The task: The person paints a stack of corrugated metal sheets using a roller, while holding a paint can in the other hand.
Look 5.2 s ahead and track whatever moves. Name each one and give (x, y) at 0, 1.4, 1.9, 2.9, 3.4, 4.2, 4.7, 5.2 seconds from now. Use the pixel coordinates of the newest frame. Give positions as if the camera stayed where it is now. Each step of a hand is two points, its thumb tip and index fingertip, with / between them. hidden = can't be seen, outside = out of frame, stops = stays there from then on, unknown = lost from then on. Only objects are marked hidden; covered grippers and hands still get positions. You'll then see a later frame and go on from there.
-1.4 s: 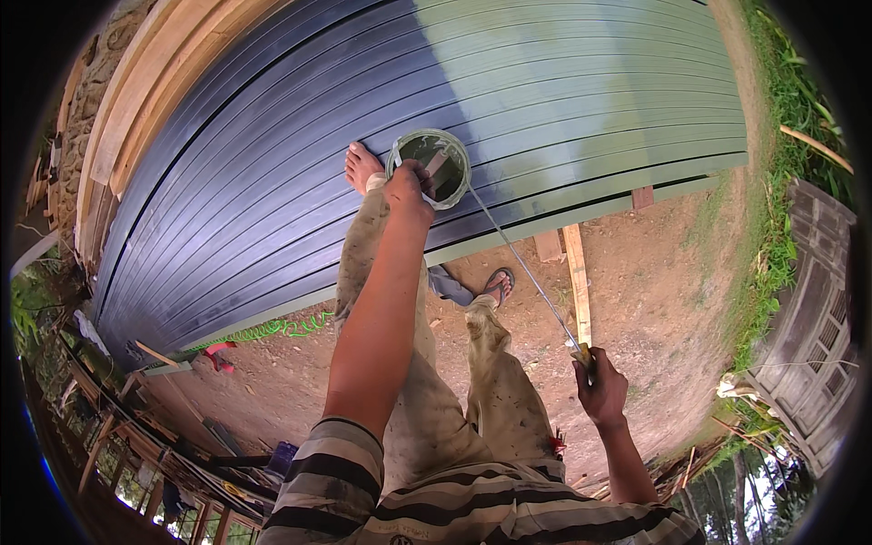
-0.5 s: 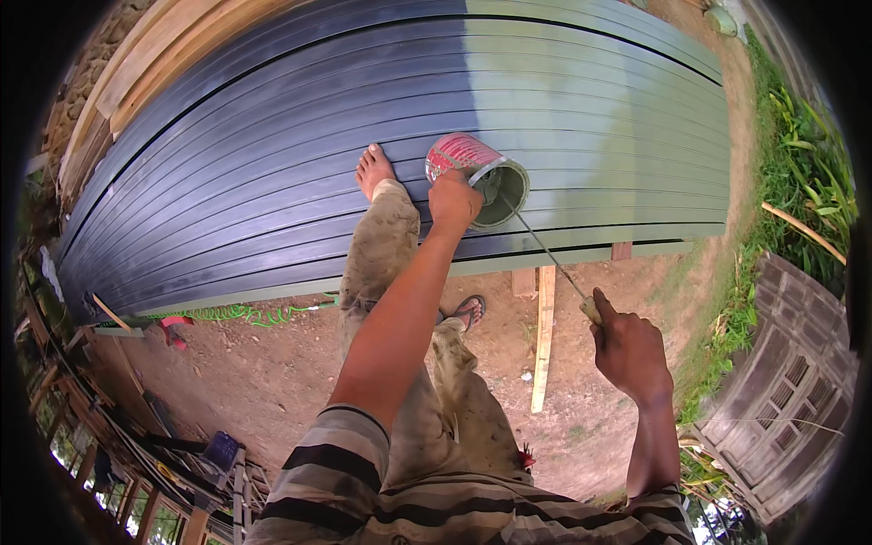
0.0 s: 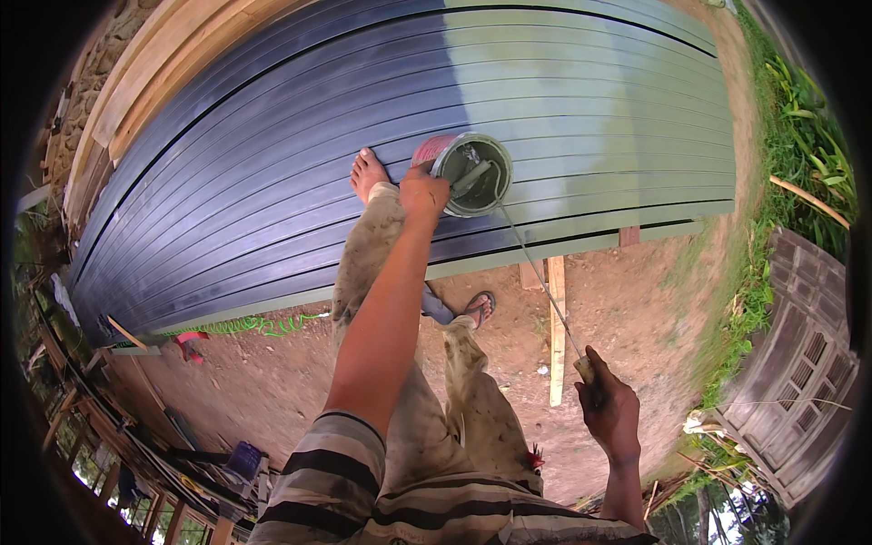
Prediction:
open paint can: (465, 173) (477, 181) (476, 182) (475, 182) (475, 180) (475, 180) (474, 182) (410, 169)
long-handled paint roller: (534, 267) (497, 292) (492, 288) (495, 284) (494, 284) (491, 284) (496, 287) (540, 313)
left hand: (436, 180)/(431, 162) (453, 190)/(443, 187) (451, 199)/(446, 188) (446, 207)/(441, 189) (444, 206)/(437, 189) (442, 207)/(441, 190) (440, 208)/(440, 191) (384, 214)/(380, 195)
right hand: (581, 385)/(593, 348) (512, 413)/(521, 383) (506, 419)/(514, 390) (514, 391)/(511, 392) (512, 392)/(511, 392) (512, 394)/(512, 390) (517, 401)/(517, 398) (547, 406)/(561, 388)

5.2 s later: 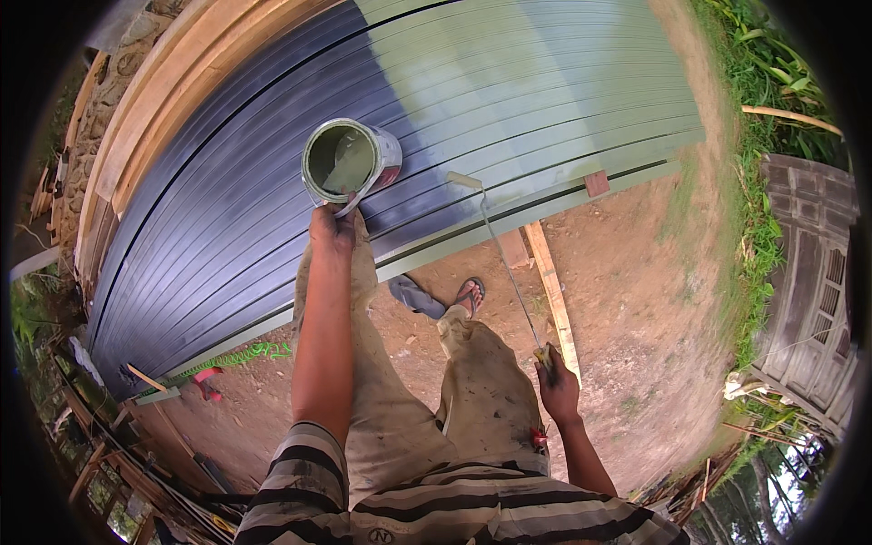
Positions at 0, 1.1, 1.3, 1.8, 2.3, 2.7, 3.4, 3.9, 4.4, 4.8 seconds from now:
open paint can: (350, 161) (306, 172) (307, 167) (303, 161) (296, 161) (288, 154) (306, 155) (321, 160) (316, 164) (324, 168)
long-handled paint roller: (508, 270) (506, 279) (499, 272) (442, 165) (387, 79) (409, 111) (502, 283) (512, 292) (526, 305) (535, 280)
left hand: (335, 202)/(332, 189) (300, 196)/(302, 189) (299, 193)/(304, 188) (298, 190)/(301, 184) (297, 188)/(294, 185) (288, 181)/(289, 178) (299, 181)/(301, 174) (308, 183)/(313, 178) (306, 188)/(308, 179) (313, 192)/(315, 183)
right hand: (540, 367)/(551, 346) (542, 363)/(539, 339) (535, 351)/(532, 326) (490, 238)/(478, 208) (428, 126)/(417, 104) (455, 172)/(441, 144) (542, 365)/(535, 337) (546, 374)/(543, 347) (564, 380)/(559, 353) (572, 356)/(567, 330)

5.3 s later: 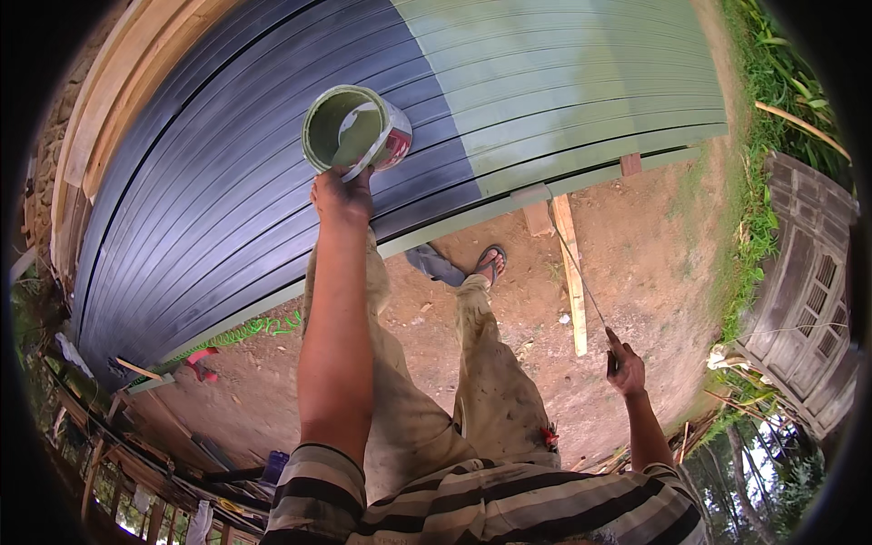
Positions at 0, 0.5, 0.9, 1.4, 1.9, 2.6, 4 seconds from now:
open paint can: (356, 131) (350, 160) (380, 149) (362, 121) (361, 109) (343, 109) (323, 94)
long-handled paint roller: (580, 275) (520, 130) (522, 97) hidden hidden (442, 49) outside
left hand: (340, 162)/(336, 152) (351, 183)/(353, 173) (384, 172)/(393, 160) (371, 146)/(367, 141) (359, 136)/(363, 131) (351, 140)/(345, 132) (333, 127)/(332, 120)
right hand: (612, 350)/(610, 326) (570, 215)/(562, 183) (539, 118)/(529, 97) (555, 179)/(548, 156) (559, 192)/(553, 169) (490, 118)/(480, 87) (463, 57)/(452, 31)

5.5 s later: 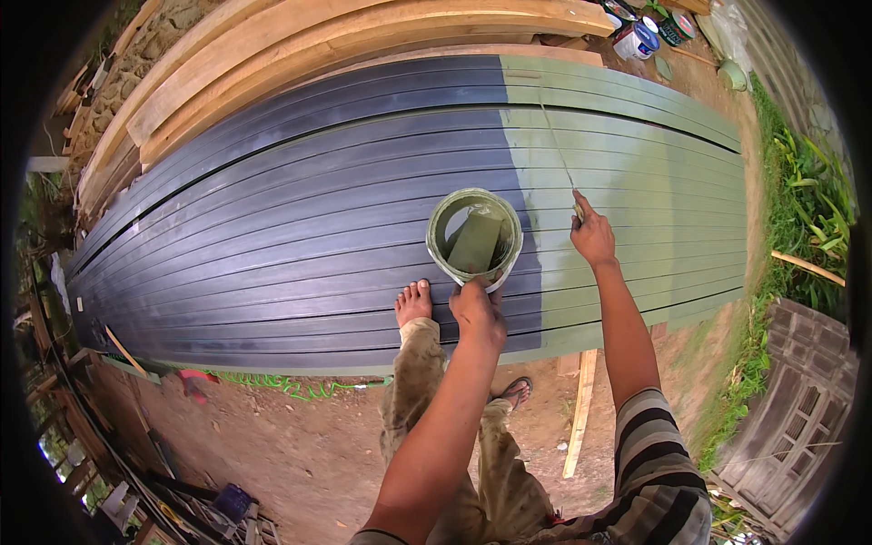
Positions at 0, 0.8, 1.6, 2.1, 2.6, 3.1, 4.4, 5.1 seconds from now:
open paint can: (474, 237) (474, 234) (462, 244) (478, 263) (472, 268) (457, 258) (449, 245) (428, 250)
long-handled paint roller: (559, 150) (559, 173) (564, 405) (564, 423) (546, 283) (532, 191) (538, 176) (518, 130)
left hand: (483, 278)/(474, 264) (483, 270)/(477, 263) (462, 280)/(454, 266) (472, 289)/(465, 277) (470, 292)/(455, 282) (464, 294)/(457, 280) (459, 281)/(453, 268) (444, 286)/(428, 271)
right hand: (577, 217)/(575, 189) (584, 246)/(579, 217) (579, 486)/(581, 462) (577, 494)/(580, 471) (554, 374)/(558, 340) (545, 267)/(541, 229) (545, 263)/(553, 228) (528, 183)/(528, 155)

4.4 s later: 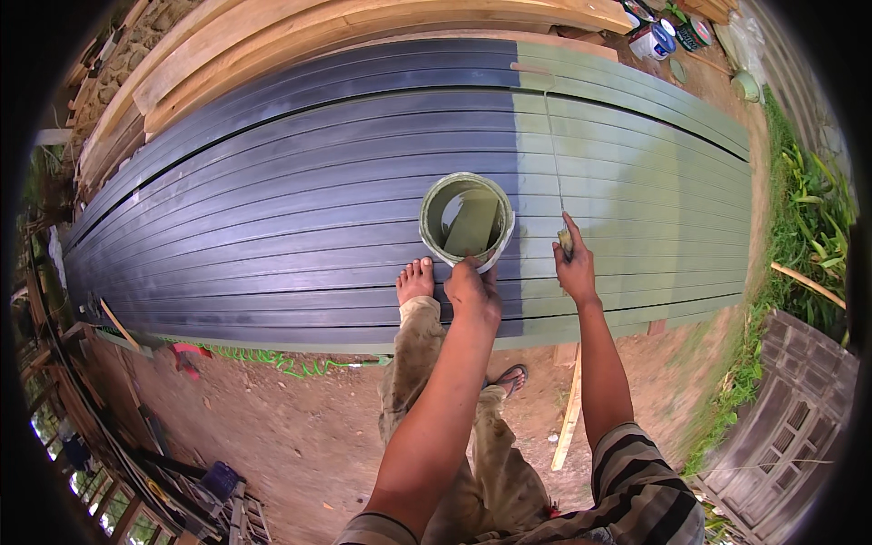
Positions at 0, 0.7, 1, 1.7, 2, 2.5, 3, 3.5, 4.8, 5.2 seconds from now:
open paint can: (466, 219) (445, 222) (455, 221) (450, 244) (439, 255) (453, 281) (430, 379) (390, 431) (431, 439) (443, 425)
long-handled paint roller: (556, 161) (538, 115) (545, 165) (540, 322) (538, 395) (561, 419) (556, 417) (556, 285) (594, 268) (591, 395)
left hand: (475, 256)/(468, 243) (459, 260)/(442, 244) (465, 256)/(446, 241) (448, 276)/(442, 259) (432, 284)/(432, 269) (435, 325)/(434, 302) (405, 430)/(410, 414) (388, 464)/(387, 450) (450, 473)/(446, 468) (442, 468)/(435, 452)
right hand: (558, 247)/(567, 213) (545, 167)/(547, 140) (556, 246)/(562, 213) (548, 413)/(555, 382) (552, 472)/(556, 447) (558, 484)/(569, 464) (556, 474)/(563, 453) (554, 365)/(563, 335) (596, 343)/(603, 313) (602, 454)/(605, 431)

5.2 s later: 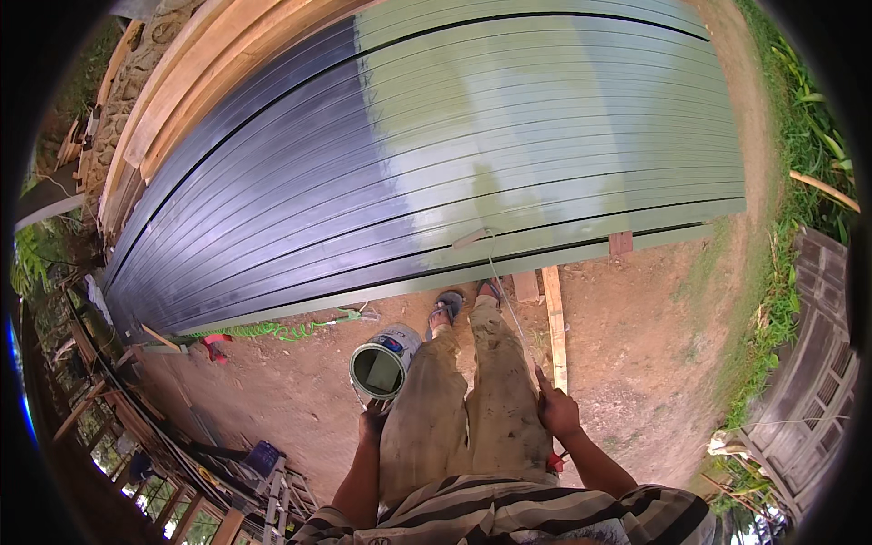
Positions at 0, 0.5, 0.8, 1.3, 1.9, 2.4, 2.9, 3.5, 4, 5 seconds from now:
open paint can: (383, 364) (381, 363) (378, 377) (407, 387) (406, 380) (390, 369) (386, 374) (417, 373) (432, 376) (395, 407)
long-handled paint roller: (518, 324) (527, 312) (499, 192) (458, 38) (487, 178) (535, 342) (528, 232) (481, 44) (508, 86) (565, 341)
left hand: (380, 405)/(380, 391) (367, 406)/(372, 388) (375, 416)/(379, 400) (423, 432)/(414, 418) (420, 424)/(420, 417) (389, 419)/(389, 399) (383, 420)/(386, 401) (409, 420)/(411, 407) (427, 425)/(424, 409) (394, 447)/(396, 427)
right hand: (541, 397)/(540, 368) (536, 391)/(541, 365) (515, 281)/(516, 247) (469, 75)/(469, 53) (515, 263)/(513, 228) (549, 416)/(554, 391) (543, 321)/(547, 292) (494, 85)/(493, 62) (533, 143)/(528, 114) (578, 408)/(585, 386)

